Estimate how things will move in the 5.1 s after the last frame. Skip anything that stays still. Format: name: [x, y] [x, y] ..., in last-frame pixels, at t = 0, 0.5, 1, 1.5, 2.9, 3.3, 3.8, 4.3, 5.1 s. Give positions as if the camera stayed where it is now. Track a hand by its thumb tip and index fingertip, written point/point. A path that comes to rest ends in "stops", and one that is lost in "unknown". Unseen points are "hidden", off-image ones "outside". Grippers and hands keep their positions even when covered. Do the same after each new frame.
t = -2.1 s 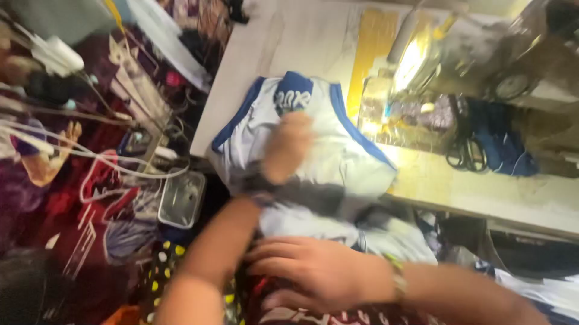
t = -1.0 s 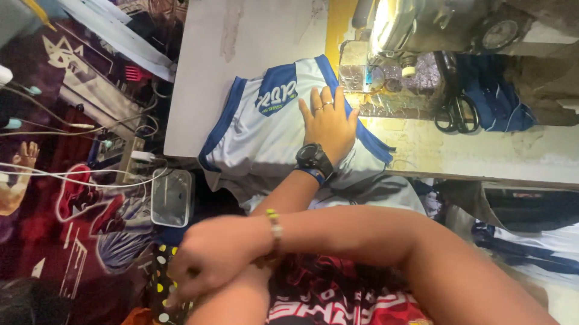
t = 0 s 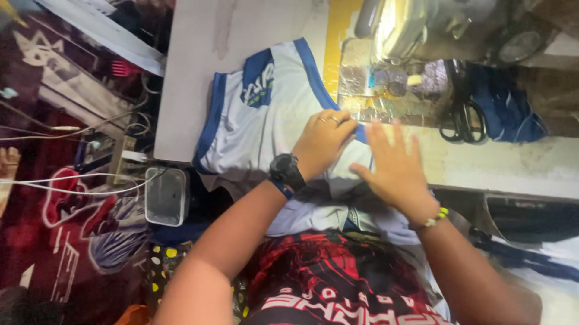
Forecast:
left hand: [355, 135]/[356, 126] [357, 137]/[359, 133] [359, 127]/[360, 127] [353, 127]/[359, 126] [361, 125]/[357, 126] [361, 124]/[357, 126] [360, 125]/[358, 124] [369, 119]/[365, 120] [366, 120]/[364, 121]
right hand: [349, 167]/[371, 128] [353, 164]/[371, 121] [369, 183]/[355, 161] unknown

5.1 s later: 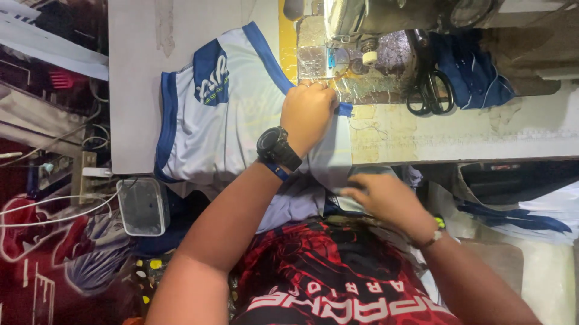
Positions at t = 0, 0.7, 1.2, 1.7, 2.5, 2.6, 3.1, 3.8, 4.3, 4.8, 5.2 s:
white sleeveless jersey with blue trim: [267, 144] [263, 143] [268, 133] [261, 138] [259, 136] [259, 136] [263, 141] [243, 132] [247, 123] [242, 120] [226, 127]
left hand: [333, 102]/[331, 103] [339, 112]/[331, 84] [339, 90]/[328, 60] [336, 91]/[326, 63] [338, 99]/[328, 65] [337, 97]/[328, 62] [337, 86]/[325, 48] [286, 216]/[281, 210] [182, 125]/[189, 115] [225, 94]/[218, 85] [242, 123]/[240, 115]
right hand: [344, 185]/[349, 179] [336, 123]/[335, 99] [337, 98]/[334, 74] [505, 99]/[538, 88] [507, 102]/[551, 71] [506, 99]/[551, 70] [397, 161]/[394, 162] [292, 221]/[279, 199] [342, 101]/[356, 92] [277, 130]/[281, 121] [245, 140]/[246, 107]

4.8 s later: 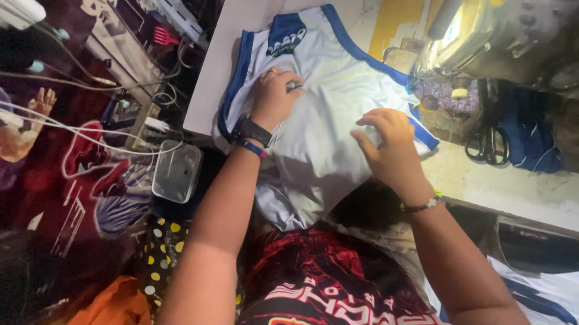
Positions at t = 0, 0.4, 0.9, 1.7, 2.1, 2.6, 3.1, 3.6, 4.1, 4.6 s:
white sleeveless jersey with blue trim: [317, 117] [319, 115] [326, 109] [325, 110] stops
left hand: [303, 93]/[300, 83] [334, 116]/[333, 109] [360, 130]/[356, 105] [333, 124]/[329, 122] [335, 133]/[334, 126] [350, 143]/[346, 134] [353, 144]/[347, 137] [355, 142]/[351, 138] [353, 140]/[349, 136] [355, 141]/[355, 135]
right hand: [353, 133]/[360, 126] [332, 131]/[347, 102] [362, 129]/[368, 128] [364, 132]/[370, 126] [358, 149]/[361, 127] [362, 161]/[355, 146] [365, 148]/[366, 134] [361, 147]/[366, 135] stops

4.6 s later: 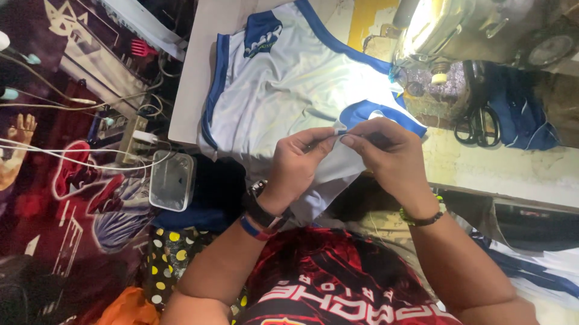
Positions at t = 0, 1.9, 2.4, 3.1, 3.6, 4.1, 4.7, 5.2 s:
white sleeveless jersey with blue trim: [299, 108] [294, 125] [294, 129] [305, 130] [307, 119] [318, 133] [314, 113] [311, 111]
left hand: [335, 136]/[336, 130] [17, 266]/[79, 298] [21, 263]/outside outside unknown
right hand: [344, 139]/[349, 132] [363, 125]/[356, 120] [368, 120]/[356, 115] [380, 119]/[370, 117] [378, 122]/[371, 112] [380, 190]/[369, 184] [376, 190]/[367, 183] [385, 154]/[387, 153]

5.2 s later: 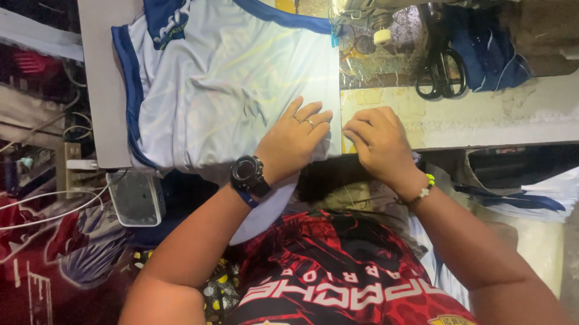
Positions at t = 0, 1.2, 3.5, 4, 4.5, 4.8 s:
white sleeveless jersey with blue trim: [249, 104] [224, 114] [184, 190] [181, 199] [227, 146] [247, 112]
left hand: [322, 131]/[324, 130] [320, 197]/[321, 198] outside outside unknown
right hand: [343, 135]/[346, 133] [343, 205]/[328, 156] [283, 156]/[274, 149] [294, 165]/[276, 165] [325, 188]/[310, 178] [329, 203]/[327, 196]

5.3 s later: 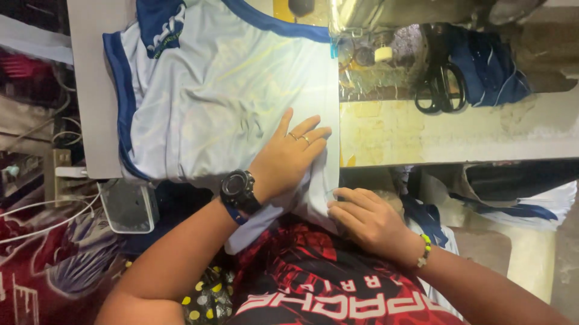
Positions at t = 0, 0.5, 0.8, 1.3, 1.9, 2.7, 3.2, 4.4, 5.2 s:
white sleeveless jersey with blue trim: [249, 113] [241, 97] [235, 87] [228, 76] [230, 81] [218, 85] [239, 142] [231, 133] [239, 112]
left hand: [317, 148]/[320, 147] [316, 94]/[320, 95] [302, 60]/[311, 64] [294, 93]/[295, 85] [262, 138]/[261, 138] [249, 160]/[248, 158] [307, 324]/[313, 324] [305, 305]/[309, 303] [308, 294]/[308, 290]
right hand: [336, 219]/[327, 208] [335, 166]/[326, 157] [337, 127]/[329, 127] [341, 100]/[329, 95] [344, 73]/[344, 69] [324, 223]/[333, 212] [348, 95]/[347, 78] [363, 100]/[358, 96] [347, 64]/[341, 61]

